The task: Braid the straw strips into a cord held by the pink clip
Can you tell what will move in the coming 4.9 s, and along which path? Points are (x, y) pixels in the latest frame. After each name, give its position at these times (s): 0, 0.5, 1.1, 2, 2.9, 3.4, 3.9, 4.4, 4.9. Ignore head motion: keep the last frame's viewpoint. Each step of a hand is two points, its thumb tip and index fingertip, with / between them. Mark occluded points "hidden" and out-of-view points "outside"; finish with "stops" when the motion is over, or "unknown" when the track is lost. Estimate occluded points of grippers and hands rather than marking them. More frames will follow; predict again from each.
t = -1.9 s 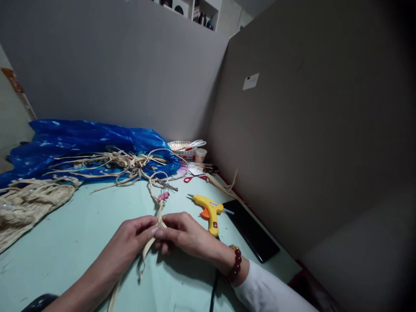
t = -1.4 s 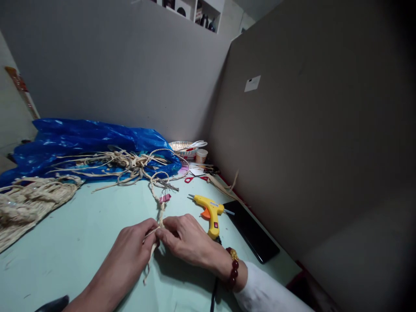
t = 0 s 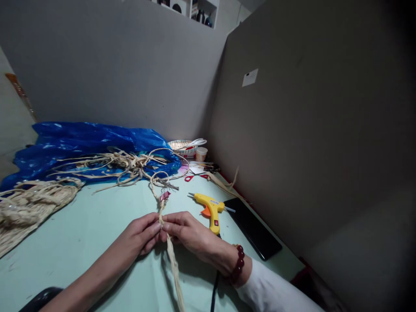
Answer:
left hand: (168, 220)/(164, 231) (167, 227)/(160, 243) (161, 232)/(156, 247) (166, 228)/(167, 242) (159, 248)/(168, 254) (167, 220)/(166, 232) (168, 227)/(166, 235) (160, 231)/(154, 249) (167, 233)/(167, 243)
right hand: (159, 227)/(165, 240) (166, 231)/(173, 243) (159, 250)/(160, 252) (163, 229)/(160, 245) (160, 230)/(166, 244) (162, 229)/(163, 246) (166, 230)/(164, 238) (166, 233)/(167, 241) (162, 246)/(163, 246)

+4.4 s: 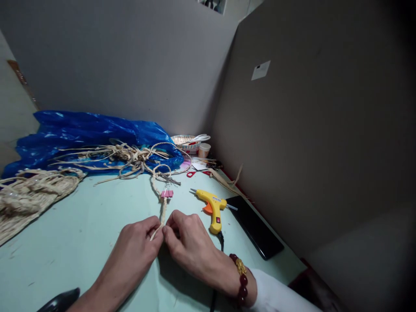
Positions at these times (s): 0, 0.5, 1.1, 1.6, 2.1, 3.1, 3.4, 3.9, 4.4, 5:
left hand: (162, 226)/(155, 244) (169, 228)/(168, 238) (169, 220)/(170, 222) (166, 228)/(159, 224) (163, 229)/(160, 231) (168, 241)/(170, 241) (172, 229)/(172, 228) (167, 223)/(160, 239) (172, 225)/(156, 237) (166, 227)/(149, 238)
right hand: (168, 228)/(168, 236) (163, 241)/(164, 241) (167, 219)/(165, 218) (169, 234)/(167, 247) (163, 229)/(164, 237) (163, 225)/(165, 230) (163, 225)/(164, 231) (167, 229)/(168, 238) (171, 215)/(173, 226) (162, 188)/(168, 196)

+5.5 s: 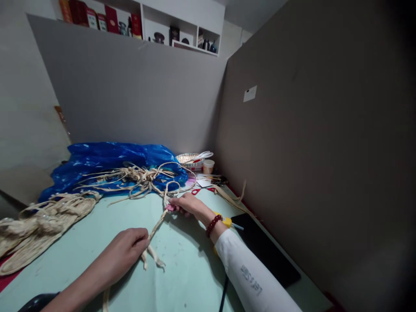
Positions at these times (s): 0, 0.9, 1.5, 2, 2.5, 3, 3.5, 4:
braided straw cord: (157, 227) (166, 213) (164, 210) (167, 213) (164, 212) (165, 214) (166, 213) (163, 216)
left hand: (152, 237)/(140, 250) (170, 215)/(159, 223) (169, 210)/(161, 219) (170, 218)/(161, 221) (167, 217)/(159, 221) (167, 221)/(160, 223) (169, 219)/(161, 223) (168, 221)/(158, 227)
right hand: (169, 201)/(175, 208) (169, 198)/(176, 199) (169, 197)/(177, 199) (167, 199)/(175, 201) (167, 198)/(176, 201) (166, 201)/(174, 201) (166, 200)/(175, 202) (166, 205)/(170, 212)

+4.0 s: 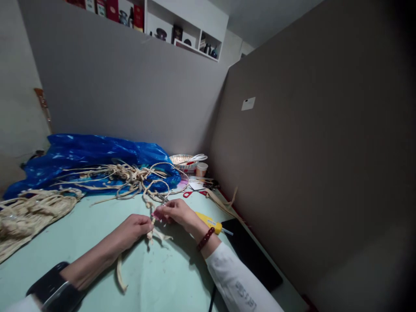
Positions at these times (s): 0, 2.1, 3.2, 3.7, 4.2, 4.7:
braided straw cord: (153, 220) hidden (149, 233) stops
wide straw strip: (223, 205) (214, 180) (159, 229) (157, 232) (154, 232) (152, 242)
right hand: (156, 208)/(160, 215) (217, 188)/(214, 191) (159, 232)/(162, 228) (158, 234)/(162, 236) (153, 234)/(159, 237) (212, 181)/(216, 183)

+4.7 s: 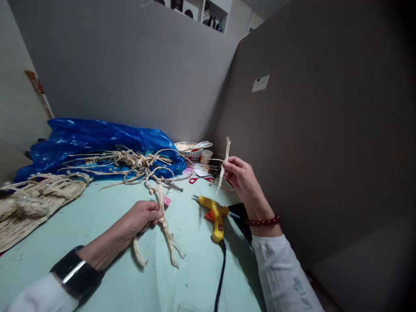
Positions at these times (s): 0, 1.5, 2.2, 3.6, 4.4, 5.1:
braided straw cord: (160, 215) (164, 211) stops
wide straw strip: (164, 222) (175, 210) (207, 195) (222, 189) stops
thin straw strip: hidden hidden hidden (172, 213) (205, 249) (185, 241)
left hand: (168, 212)/(156, 219) (172, 213)/(163, 218) (172, 209)/(168, 215) (171, 205)/(172, 210) (171, 208)/(169, 210) (169, 211)/(166, 216)
right hand: (223, 164)/(225, 167) (172, 201)/(173, 201) (219, 189)/(207, 185) (172, 212)/(176, 233) (169, 219)/(177, 235) (170, 213)/(172, 222)

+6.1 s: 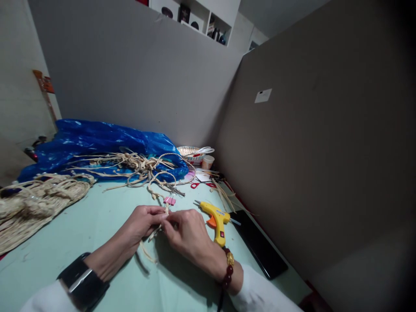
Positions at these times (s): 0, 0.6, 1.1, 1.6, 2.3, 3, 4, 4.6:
thin straw strip: hidden hidden (204, 263) (199, 268) (197, 259) (207, 270) (199, 285) (185, 295)
left hand: (173, 217)/(170, 219) (170, 221)/(168, 223) (167, 218)/(165, 223) (162, 216)/(162, 221) (161, 249)/(175, 244) (172, 221)/(169, 229) (171, 224)/(165, 231) (173, 216)/(168, 224)
right hand: (165, 222)/(168, 228) (174, 227)/(171, 235) (172, 219)/(171, 232) (172, 220)/(171, 231) (170, 217)/(171, 227) (180, 225)/(175, 230) (179, 225)/(175, 225) (168, 232)/(167, 233)

